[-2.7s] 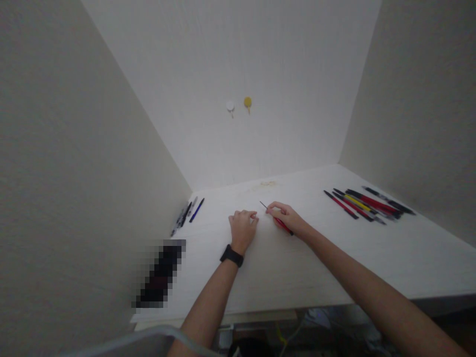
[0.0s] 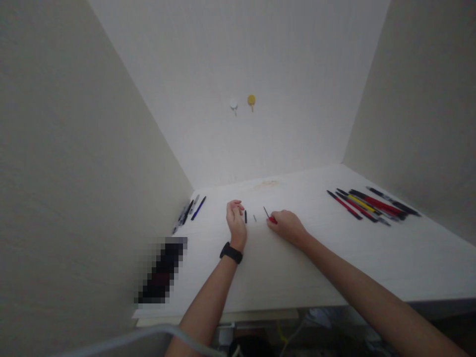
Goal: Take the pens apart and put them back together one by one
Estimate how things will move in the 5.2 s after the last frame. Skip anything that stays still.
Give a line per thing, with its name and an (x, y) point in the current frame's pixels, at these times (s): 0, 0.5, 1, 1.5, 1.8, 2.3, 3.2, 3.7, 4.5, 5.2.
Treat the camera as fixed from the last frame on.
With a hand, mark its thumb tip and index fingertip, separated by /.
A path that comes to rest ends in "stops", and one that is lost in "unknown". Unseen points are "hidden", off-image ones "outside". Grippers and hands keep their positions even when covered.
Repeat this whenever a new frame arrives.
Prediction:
red pen barrel: (273, 220) (281, 215) (280, 206) (269, 211) (262, 212) (250, 207) (249, 206) (251, 206) (269, 204) (268, 205)
left hand: (233, 204)/(241, 205) (237, 203)/(244, 205) (243, 204)/(249, 206) (261, 210)/(261, 201) (263, 213)/(264, 215) (246, 204)/(247, 205) (245, 202)/(246, 207) (247, 202)/(247, 208) (264, 209)/(260, 211) (263, 214)/(264, 211)
right hand: (271, 220)/(275, 224) (275, 201)/(276, 208) (278, 199)/(279, 203) (271, 211)/(272, 213) (268, 216)/(266, 217) (270, 212)/(270, 211) (280, 212)/(279, 214) (274, 210)/(277, 212) (273, 205)/(270, 202) (273, 202)/(272, 203)

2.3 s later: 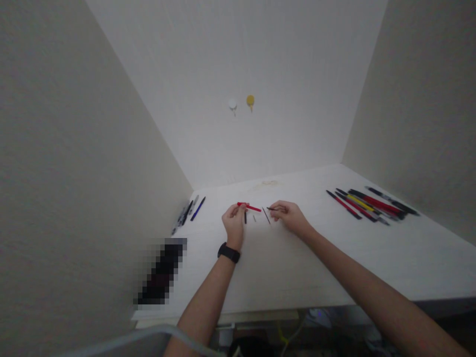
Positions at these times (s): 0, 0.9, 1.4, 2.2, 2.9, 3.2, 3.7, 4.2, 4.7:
red pen barrel: (249, 207) (249, 207) (250, 206) (269, 206) (268, 207) (272, 202) (289, 198) (288, 204) (290, 207)
left hand: (245, 205)/(247, 206) (244, 202)/(245, 207) (246, 202)/(247, 208) (263, 209)/(260, 211) (262, 214)/(264, 211) (254, 209)/(259, 206) (229, 204)/(232, 205) (240, 209)/(239, 213) (242, 216)/(245, 213)
right hand: (269, 213)/(270, 211) (280, 212)/(278, 214) (274, 210)/(276, 212) (272, 205)/(269, 202) (273, 203)/(272, 203) (277, 199)/(277, 200) (288, 199)/(291, 199) (291, 209)/(293, 209) (289, 209)/(294, 209)

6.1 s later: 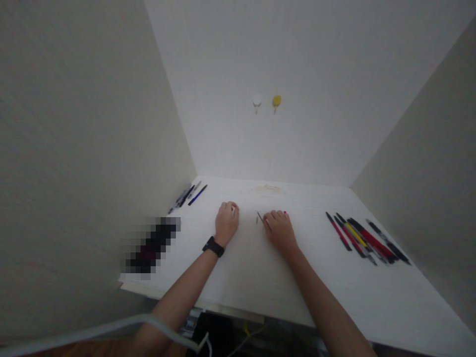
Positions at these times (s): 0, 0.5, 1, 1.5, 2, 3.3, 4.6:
left hand: (237, 208)/(237, 209) (240, 230)/(239, 229) (246, 224)/(248, 226) (242, 222)/(246, 221) (247, 238)/(244, 240) (219, 212)/(214, 216) (220, 212)/(216, 221)
right hand: (264, 221)/(264, 221) (265, 224)/(266, 226) (267, 226)/(267, 227) (280, 212)/(281, 218) (290, 210)/(288, 216) (285, 216)/(289, 222) (293, 216)/(297, 227)

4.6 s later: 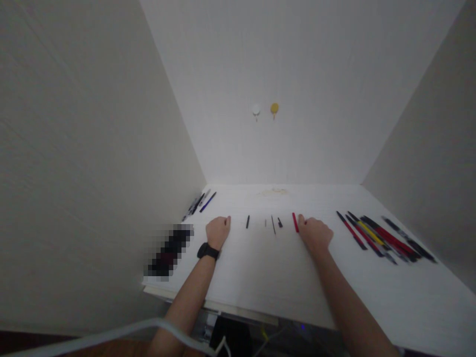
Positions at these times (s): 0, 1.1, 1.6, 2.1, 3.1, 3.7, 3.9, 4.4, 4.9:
left hand: (229, 216)/(226, 225) (230, 217)/(226, 225) (230, 217)/(227, 226) (231, 216)/(228, 226) (237, 219)/(239, 219) (237, 215)/(239, 217) (235, 215)/(238, 210) (235, 215)/(238, 216) (236, 214)/(238, 215)
right hand: (301, 216)/(308, 228) (303, 217)/(308, 227) (303, 217)/(307, 228) (303, 217)/(307, 227) (303, 217)/(307, 228) (303, 217)/(307, 228) (303, 217)/(306, 228) (302, 217)/(305, 228) (255, 223)/(255, 224)

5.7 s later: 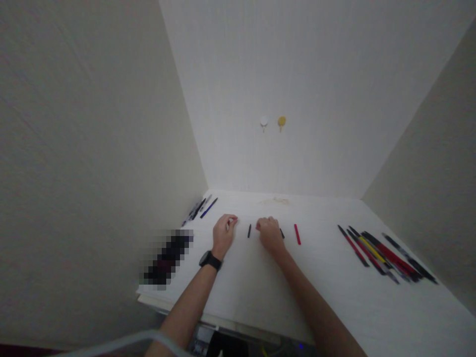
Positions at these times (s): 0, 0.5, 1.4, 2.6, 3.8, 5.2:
red pen barrel: (297, 234) (297, 234) (297, 234) (297, 234) hidden (274, 228)
left hand: (235, 220)/(237, 220) (261, 217)/(263, 219) (266, 225)/(266, 227) (271, 227)/(268, 225) (261, 219)/(258, 219) (266, 224)/(267, 225)
right hand: (261, 226)/(258, 229) (285, 222)/(286, 223) (281, 227)/(278, 230) (273, 232)/(276, 237) (283, 226)/(279, 224) (276, 231)/(271, 227)

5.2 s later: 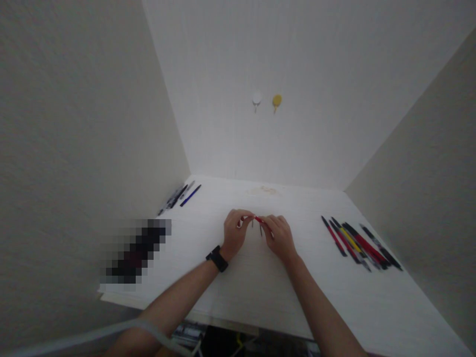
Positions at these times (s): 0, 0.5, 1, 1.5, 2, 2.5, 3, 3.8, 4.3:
red pen barrel: (260, 220) (262, 221) (269, 218) (276, 215) (278, 215) (278, 215) (275, 210) (260, 220) (260, 221)
thin ink refill: (261, 229) (261, 229) (261, 229) (261, 229) (260, 227) (258, 226) (239, 206) (237, 207) (249, 215)
left hand: (252, 216)/(253, 217) (251, 215)/(252, 215) (246, 213)/(248, 214) (256, 224)/(257, 222) (261, 230)/(263, 228) (251, 231)/(256, 230) (240, 209)/(241, 211) (243, 209)/(239, 210) (244, 209)/(252, 211)
right hand: (262, 224)/(257, 219) (264, 220)/(260, 219) (271, 215)/(269, 214) (278, 212)/(276, 212) (280, 212)/(277, 211) (280, 211)/(277, 211) (275, 214)/(274, 213) (260, 223)/(258, 221) (258, 223)/(257, 222)

